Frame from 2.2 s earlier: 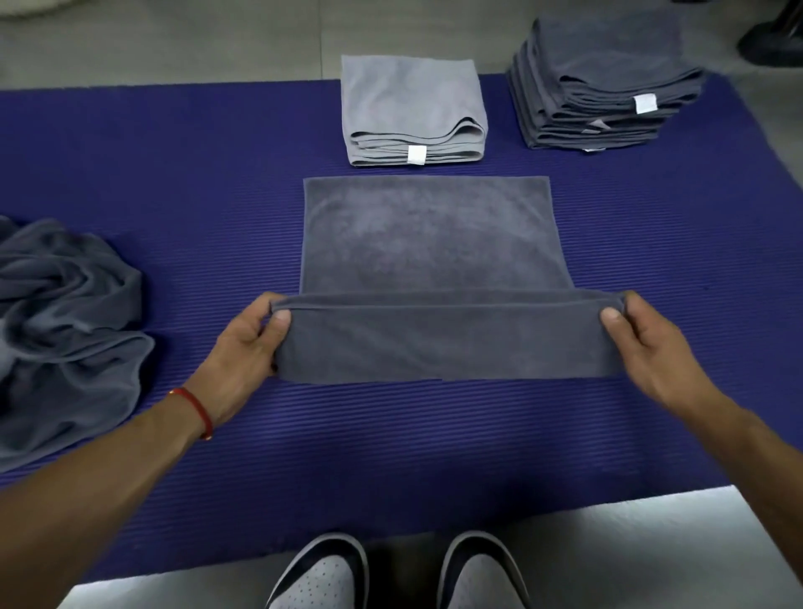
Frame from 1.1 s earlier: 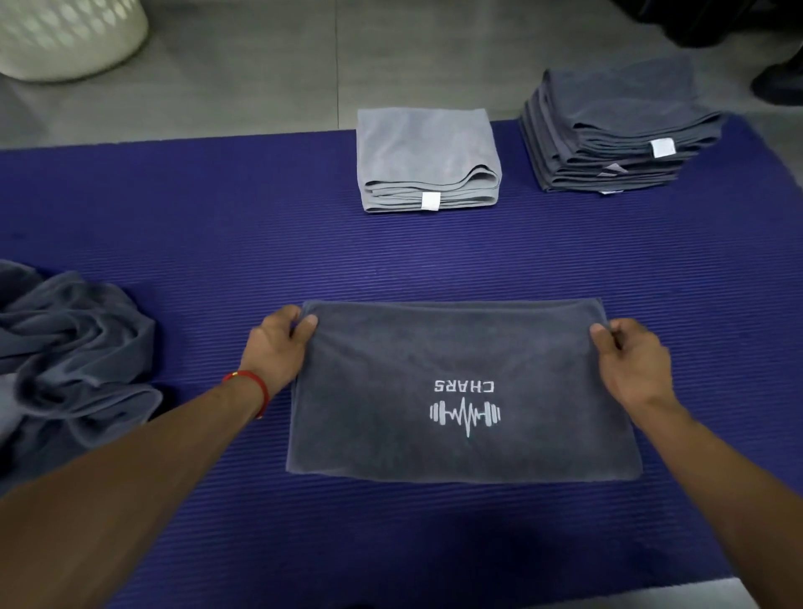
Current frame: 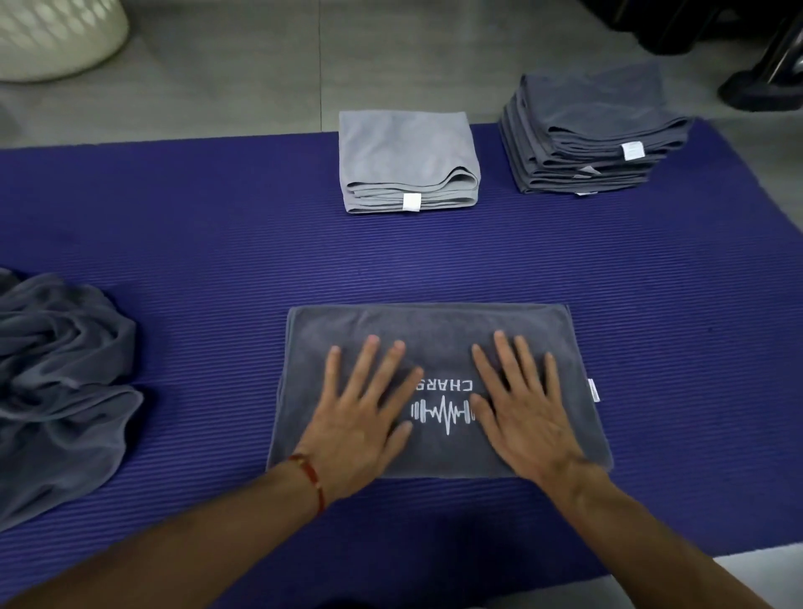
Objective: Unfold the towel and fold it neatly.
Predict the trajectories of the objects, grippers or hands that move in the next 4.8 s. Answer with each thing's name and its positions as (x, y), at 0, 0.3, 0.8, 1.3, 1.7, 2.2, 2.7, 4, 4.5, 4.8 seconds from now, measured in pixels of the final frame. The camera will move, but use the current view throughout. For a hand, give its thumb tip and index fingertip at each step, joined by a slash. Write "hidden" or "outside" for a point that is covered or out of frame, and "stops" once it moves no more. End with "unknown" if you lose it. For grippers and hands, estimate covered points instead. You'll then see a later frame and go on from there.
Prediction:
dark grey towel with logo: (439, 389) (433, 390) (436, 390) (394, 385) (348, 389) (353, 390) (352, 392) (410, 130) (407, 138) (407, 138)
left hand: (405, 420)/(409, 369) (415, 435)/(416, 374) (438, 429)/(453, 374) (405, 321)/(428, 342) (291, 354)/(287, 345) (299, 360)/(281, 343) (339, 336)/(344, 309) (353, 140)/(348, 153) (171, 373)/(166, 342) (57, 384)/(3, 322)
right hand: (477, 394)/(483, 344) (546, 373)/(587, 367) (543, 352)/(555, 364) (399, 346)/(390, 343) (390, 416)/(377, 381) (386, 362)/(382, 324) (390, 438)/(418, 436) (468, 145)/(483, 145) (355, 330)/(333, 299) (233, 361)/(202, 348)

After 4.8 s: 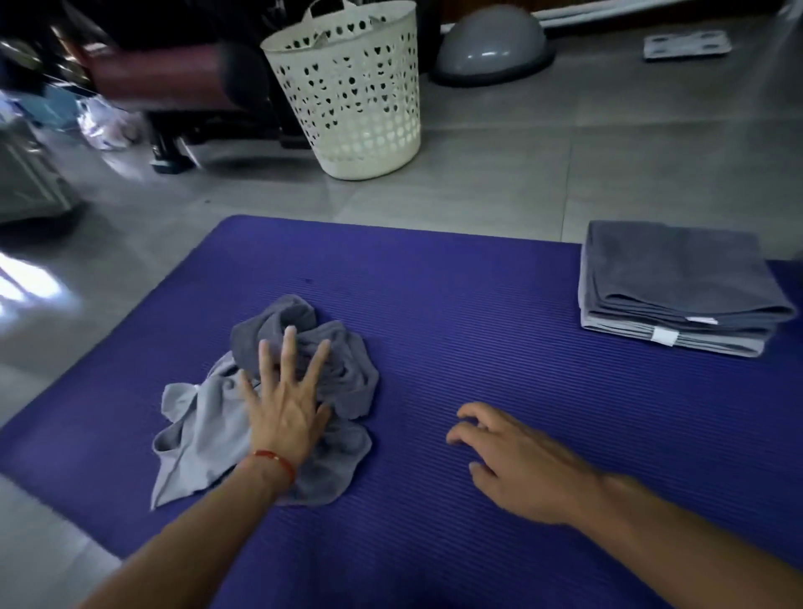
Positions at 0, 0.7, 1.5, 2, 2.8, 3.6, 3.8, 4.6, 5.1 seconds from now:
dark grey towel with logo: (329, 383) (524, 465) (556, 493) (588, 516) (624, 541) (672, 598) (713, 569) (645, 530) (618, 526)
left hand: (324, 406)/(314, 351) (525, 404)/(526, 371) (398, 449)/(398, 424) (574, 499)/(587, 441) (627, 511)/(627, 475) (798, 570)/(729, 491) (710, 487)/(696, 490) (731, 461)/(731, 456) (624, 386)/(637, 378)
right hand: (469, 452)/(443, 428) (665, 427)/(642, 400) (713, 446)/(710, 459) (688, 483)/(686, 436) outside/(794, 451) outside outside outside outside/(790, 600)

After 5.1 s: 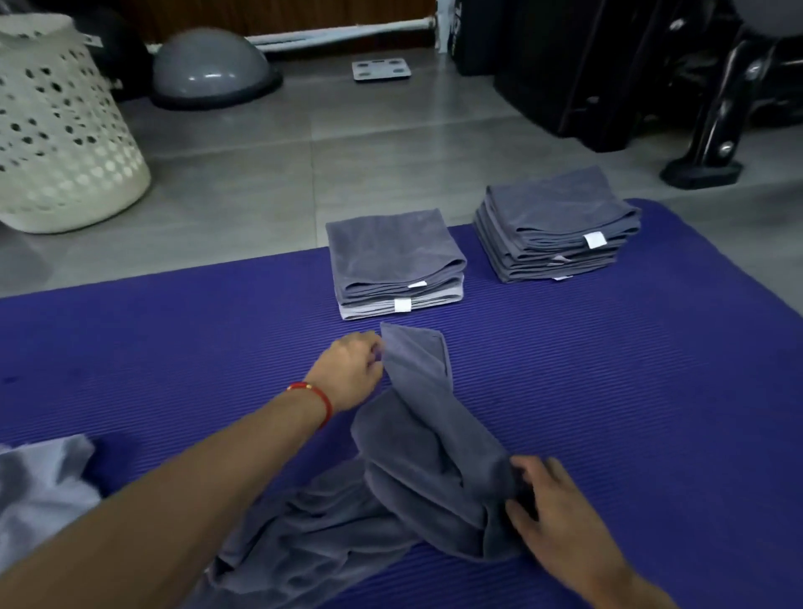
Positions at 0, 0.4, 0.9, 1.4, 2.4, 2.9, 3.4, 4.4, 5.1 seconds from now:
dark grey towel with logo: (408, 477) (424, 467) (482, 400) (642, 447) (621, 522) (630, 420) (680, 430) (679, 478) (561, 517)
left hand: (370, 360)/(380, 349) (380, 342)/(399, 336) (394, 241)/(388, 259) (615, 179)/(572, 242) (554, 356)/(555, 379) (683, 220)/(666, 220) (725, 227)/(709, 233) outside/(385, 595) outside
right hand: (499, 496)/(504, 466) (515, 552)/(535, 544) (768, 403)/(760, 401) outside outside outside outside (533, 577)/(493, 506) (398, 602)/(382, 587)

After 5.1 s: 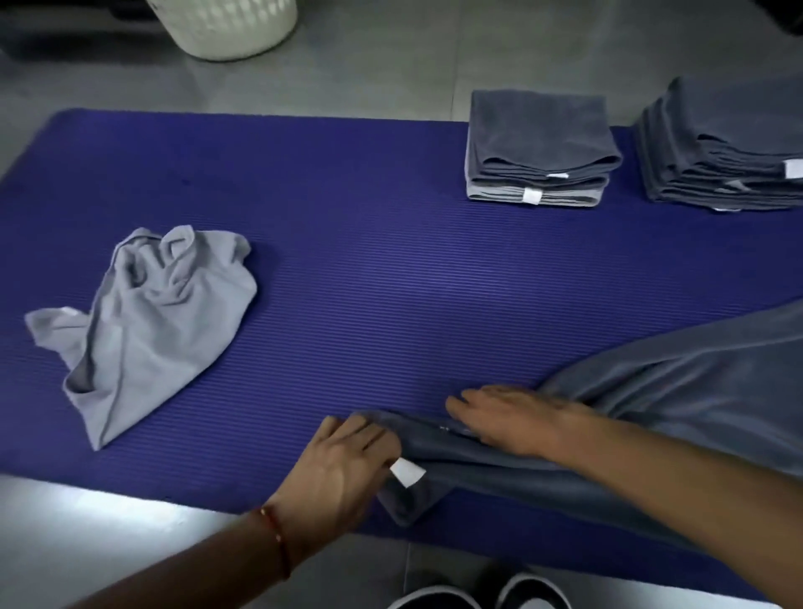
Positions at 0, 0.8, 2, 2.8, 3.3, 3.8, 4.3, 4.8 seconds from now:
dark grey towel with logo: (652, 408) (563, 412) (478, 369) (562, 372) (550, 373) (607, 385) (606, 397) (569, 420)
left hand: (379, 478)/(388, 468) (364, 445)/(341, 443) (256, 423)/(258, 420) (494, 503)/(496, 497) (511, 508)/(490, 502) (703, 434)/(734, 410) (707, 367)/(725, 329) (694, 359)/(707, 316)
right hand: (472, 427)/(459, 415) (456, 305)/(457, 285) (362, 231)/(361, 217) (669, 531)/(651, 502) (700, 579)/(687, 542) outside outside outside

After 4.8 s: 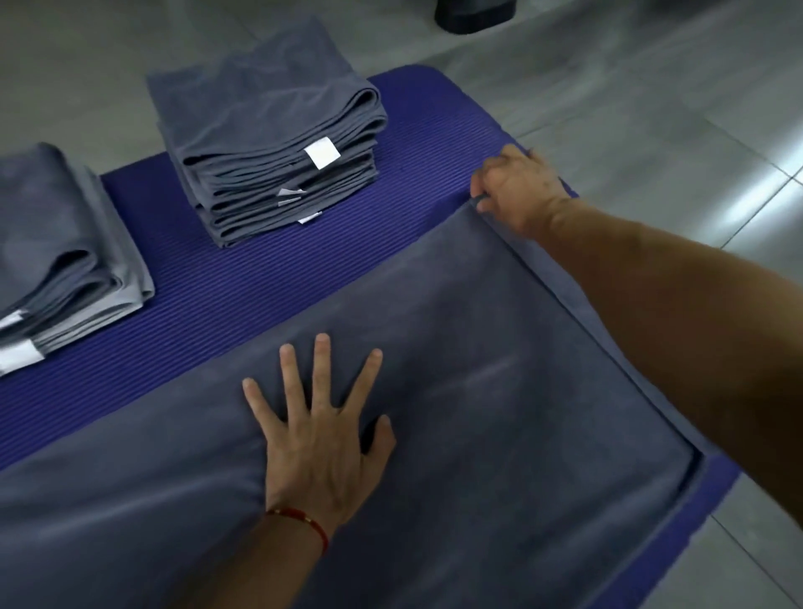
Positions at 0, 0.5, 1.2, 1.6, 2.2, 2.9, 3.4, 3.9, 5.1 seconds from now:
dark grey towel with logo: (389, 439) (366, 425) (366, 425) (366, 425) outside (412, 539) (506, 383) (530, 371) hidden
left hand: (382, 418)/(366, 354) (379, 409)/(367, 348) outside outside outside (244, 235)/(242, 236) (527, 136)/(534, 145) (523, 189)/(516, 194) unknown
right hand: (484, 204)/(483, 195) (442, 434)/(481, 385) outside outside outside (775, 569)/outside (780, 408)/(778, 423) (746, 416)/(755, 411) unknown

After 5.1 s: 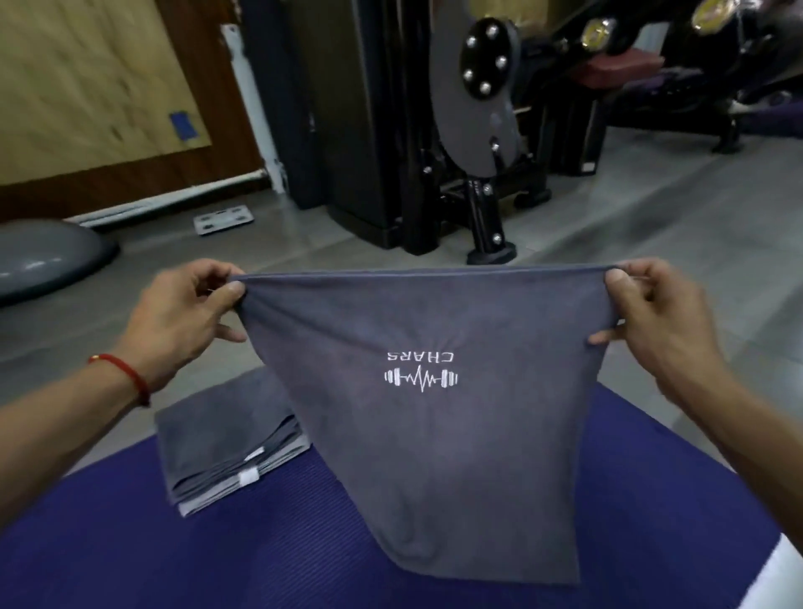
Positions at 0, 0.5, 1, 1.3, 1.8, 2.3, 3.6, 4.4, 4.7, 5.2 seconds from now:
dark grey towel with logo: (445, 408) (257, 412) (271, 463) (345, 590) outside outside outside outside outside (353, 585)
left hand: (237, 286)/(249, 279) outside (35, 496)/(36, 501) outside outside (209, 554)/(197, 587) (275, 584)/(260, 542) outside outside outside
right hand: (612, 273)/(607, 276) (442, 226)/(441, 232) (438, 332)/(439, 341) (495, 582)/(503, 576) outside (430, 462)/(441, 464) (395, 496)/(394, 455) outside outside (481, 521)/(478, 529)

